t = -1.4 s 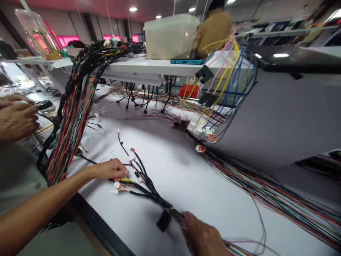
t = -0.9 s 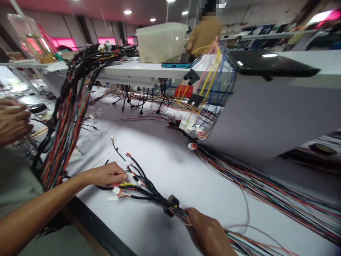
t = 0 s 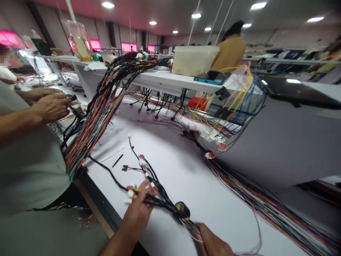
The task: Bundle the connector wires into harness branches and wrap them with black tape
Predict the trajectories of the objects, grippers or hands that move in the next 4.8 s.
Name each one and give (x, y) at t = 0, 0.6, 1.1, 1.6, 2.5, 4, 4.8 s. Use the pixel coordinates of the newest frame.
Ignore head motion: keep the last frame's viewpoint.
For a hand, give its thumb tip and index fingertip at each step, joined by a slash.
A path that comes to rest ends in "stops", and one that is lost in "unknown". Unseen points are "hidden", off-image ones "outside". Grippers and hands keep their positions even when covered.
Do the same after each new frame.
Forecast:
multicolored wire harness with connectors: (178, 213) (185, 216) (182, 214) (188, 213) (180, 203) (169, 203) (170, 202)
black tape roll: (182, 210) (182, 210) (177, 216) (179, 217) (174, 217) hidden (154, 229)
left hand: (144, 195)/(151, 193) (164, 194)/(164, 204) (186, 204)/(188, 210) (182, 201)/(184, 206) (178, 200)/(183, 202) (168, 192)/(171, 198) (167, 189)/(169, 196)

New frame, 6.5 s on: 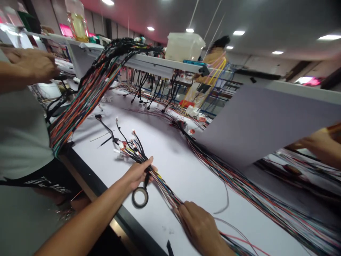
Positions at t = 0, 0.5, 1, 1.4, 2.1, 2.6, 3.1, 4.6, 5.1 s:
black tape roll: (140, 198) (143, 194) (147, 201) stops
left hand: (154, 157)/(156, 169) (154, 160)/(161, 160) (146, 180)/(145, 185) (127, 158)/(132, 161) (127, 157)/(114, 159) (123, 159)/(109, 163) (123, 160)/(108, 166) (128, 145)/(128, 148) (117, 176)/(123, 171)
right hand: (177, 211)/(179, 214) (155, 184)/(153, 182) (168, 180)/(163, 177) (168, 181)/(162, 176) (169, 183)/(161, 176) (168, 184)/(159, 177) (168, 183)/(160, 178) (167, 182)/(163, 179) (167, 181)/(163, 179)

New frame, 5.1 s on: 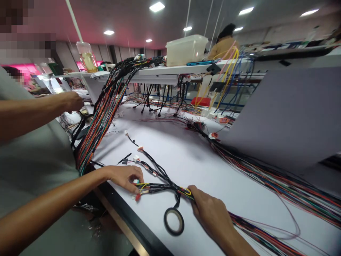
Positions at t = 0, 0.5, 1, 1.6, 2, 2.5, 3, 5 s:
left hand: (138, 196)/(143, 188) (138, 188)/(138, 188) (141, 184)/(144, 177) (138, 186)/(140, 187) (142, 189)/(135, 189) (140, 181)/(129, 185) (143, 181)/(133, 187) (144, 174)/(140, 180)

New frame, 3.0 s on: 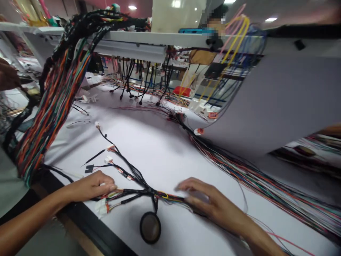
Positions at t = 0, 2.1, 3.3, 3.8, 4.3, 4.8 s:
left hand: (116, 187)/(102, 196) (117, 179)/(113, 185) (108, 196)/(116, 191) (114, 188)/(113, 192) unknown

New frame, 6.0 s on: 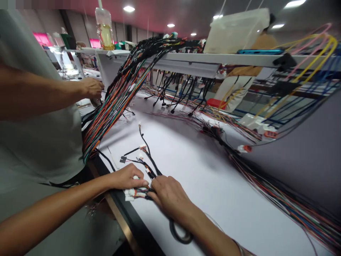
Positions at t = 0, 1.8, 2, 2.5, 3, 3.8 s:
multicolored wire harness with connectors: (168, 198) (185, 213) (192, 216) (205, 228) (198, 221) (186, 206)
left hand: (147, 184)/(136, 188) (143, 179)/(140, 180) (156, 186)/(153, 184) (209, 225)/(208, 231) (203, 212)/(203, 213) (175, 203)/(184, 198)
right hand: (150, 193)/(153, 191) (255, 229)/(254, 240) (232, 250)/(230, 248) (231, 242)/(230, 248) (224, 230)/(225, 239) (227, 215)/(228, 224)

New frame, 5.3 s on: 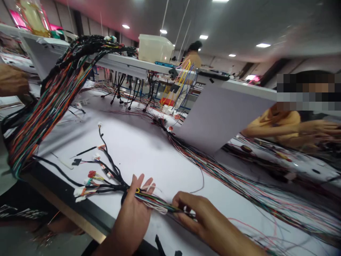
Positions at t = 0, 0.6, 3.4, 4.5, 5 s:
multicolored wire harness with connectors: (141, 193) (143, 179) (137, 186) (134, 178) (134, 175)
black tape roll: (124, 198) hidden (121, 174) stops
left hand: (136, 175)/(144, 172) (137, 167)/(145, 166) (137, 159)/(132, 179) (132, 180)/(147, 180) (131, 173)/(145, 179)
right hand: (176, 209)/(178, 210) (199, 232)/(192, 224) (190, 214)/(182, 198) (147, 199)/(143, 202) unknown

